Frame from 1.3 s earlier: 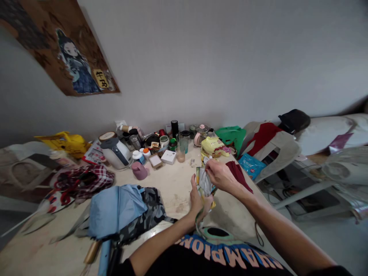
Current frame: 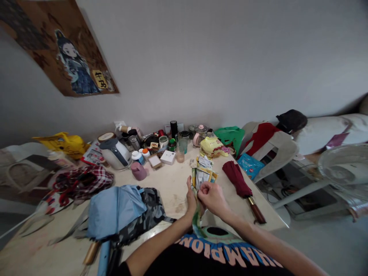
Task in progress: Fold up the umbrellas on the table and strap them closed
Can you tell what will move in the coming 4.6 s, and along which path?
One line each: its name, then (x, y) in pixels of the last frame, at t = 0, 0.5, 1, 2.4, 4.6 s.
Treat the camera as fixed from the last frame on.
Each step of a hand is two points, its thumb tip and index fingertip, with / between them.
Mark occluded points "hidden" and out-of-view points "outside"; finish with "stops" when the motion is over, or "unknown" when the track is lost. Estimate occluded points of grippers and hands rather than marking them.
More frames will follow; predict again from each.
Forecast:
yellow patterned folding umbrella: (203, 179) (207, 182) (209, 188) stops
left hand: (202, 184)/(192, 175) (213, 194)/(199, 173) (201, 190)/(201, 184) (192, 196)/(193, 190) (203, 193)/(211, 186)
right hand: (202, 192)/(201, 195) (207, 177)/(206, 174) (209, 175)/(208, 172) (210, 177)/(207, 172) (209, 179)/(204, 171)

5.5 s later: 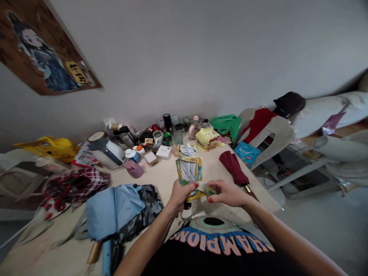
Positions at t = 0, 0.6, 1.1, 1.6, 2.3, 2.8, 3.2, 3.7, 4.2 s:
yellow patterned folding umbrella: (189, 174) (193, 178) (197, 180) (188, 179) (187, 179) (194, 179) (187, 179) stops
left hand: (198, 184)/(196, 178) (188, 196)/(201, 186) (185, 187)/(208, 193) (200, 191)/(198, 177) (196, 200)/(200, 188) (193, 198)/(204, 194) (199, 193)/(196, 185) (195, 195)/(195, 186) (192, 198)/(196, 183)
right hand: (209, 199)/(208, 194) (210, 182)/(214, 188) (204, 182)/(208, 185) (194, 180)/(202, 184) (204, 185)/(208, 190) (200, 185)/(203, 186) (195, 181)/(197, 185) (199, 181)/(204, 188) (196, 188)/(198, 191)

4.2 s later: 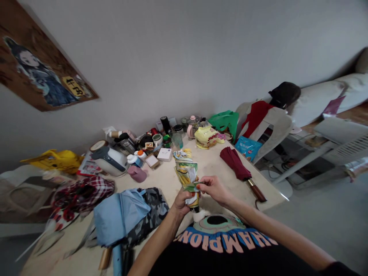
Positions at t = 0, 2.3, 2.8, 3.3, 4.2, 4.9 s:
yellow patterned folding umbrella: (188, 177) (210, 175) (209, 175) (209, 176) (223, 168) (221, 168)
left hand: (194, 196)/(197, 182) (212, 167)/(212, 167) (212, 170)/(210, 169) (211, 168)/(207, 168) (200, 177)/(198, 177) (132, 215)/(129, 213)
right hand: (196, 185)/(199, 189) (214, 193)/(214, 189) (214, 198)/(212, 192) unknown

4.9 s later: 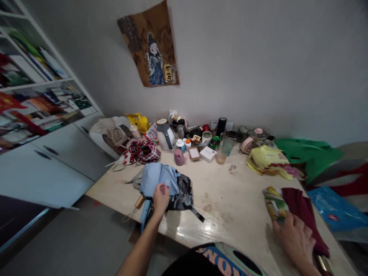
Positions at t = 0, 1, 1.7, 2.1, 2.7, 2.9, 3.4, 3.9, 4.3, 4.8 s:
light blue folding umbrella: (158, 182) (158, 182) (220, 198) (231, 203) (240, 215) (234, 212) (227, 203) (227, 201) (224, 201) (227, 204)
left hand: (168, 188)/(166, 184) (153, 201)/(149, 200) (222, 205)/(225, 213) (242, 207)/(243, 213) (240, 196)/(241, 199) (231, 196)/(231, 186) (204, 184)/(210, 178) (207, 179)/(208, 181) (227, 196)/(230, 188) (231, 199)/(237, 190)
right hand: (276, 216)/(285, 212) (249, 223)/(248, 218) (252, 225)/(246, 215) (252, 222)/(245, 209) (244, 203)/(246, 206) (244, 204)/(245, 202) (253, 204)/(249, 199) (253, 205)/(247, 201) (237, 200)/(233, 190) (235, 199)/(234, 188)

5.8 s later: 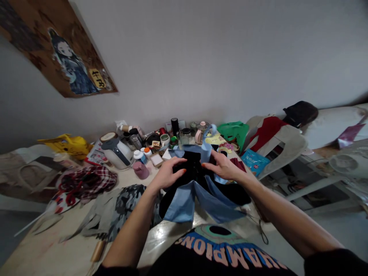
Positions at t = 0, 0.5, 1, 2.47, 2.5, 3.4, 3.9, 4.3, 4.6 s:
light blue folding umbrella: (197, 184) (209, 180) (207, 185) (195, 193) (195, 193) (189, 194) (189, 202) (188, 201) (190, 204)
left hand: (184, 170)/(187, 162) (201, 181)/(204, 175) (201, 183)/(204, 174) (201, 182)/(201, 174) (202, 183)/(202, 175) (195, 189)/(196, 186) (198, 198)/(196, 195) (196, 199)/(197, 191) (199, 202)/(198, 195)
right hand: (205, 165)/(204, 159) (208, 152)/(210, 146) (208, 158)/(209, 151) (203, 180)/(204, 183) (202, 179)/(204, 183) (209, 191)/(202, 191) (205, 202)/(197, 198) (208, 191)/(204, 191) (202, 198)/(199, 193)

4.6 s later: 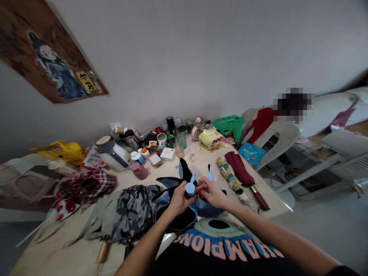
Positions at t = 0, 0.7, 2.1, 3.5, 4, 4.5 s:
light blue folding umbrella: (189, 199) (188, 198) (188, 200) (199, 191) (207, 173) (213, 169)
left hand: (197, 195)/(197, 189) (191, 192)/(188, 184) (181, 185)/(184, 177) (175, 188)/(178, 187) (185, 191)/(183, 173) (189, 193)/(188, 181)
right hand: (200, 191)/(197, 187) (193, 198)/(191, 183) (190, 189)/(190, 185) (200, 172)/(203, 171) (215, 156)/(217, 154) (221, 151)/(224, 151)

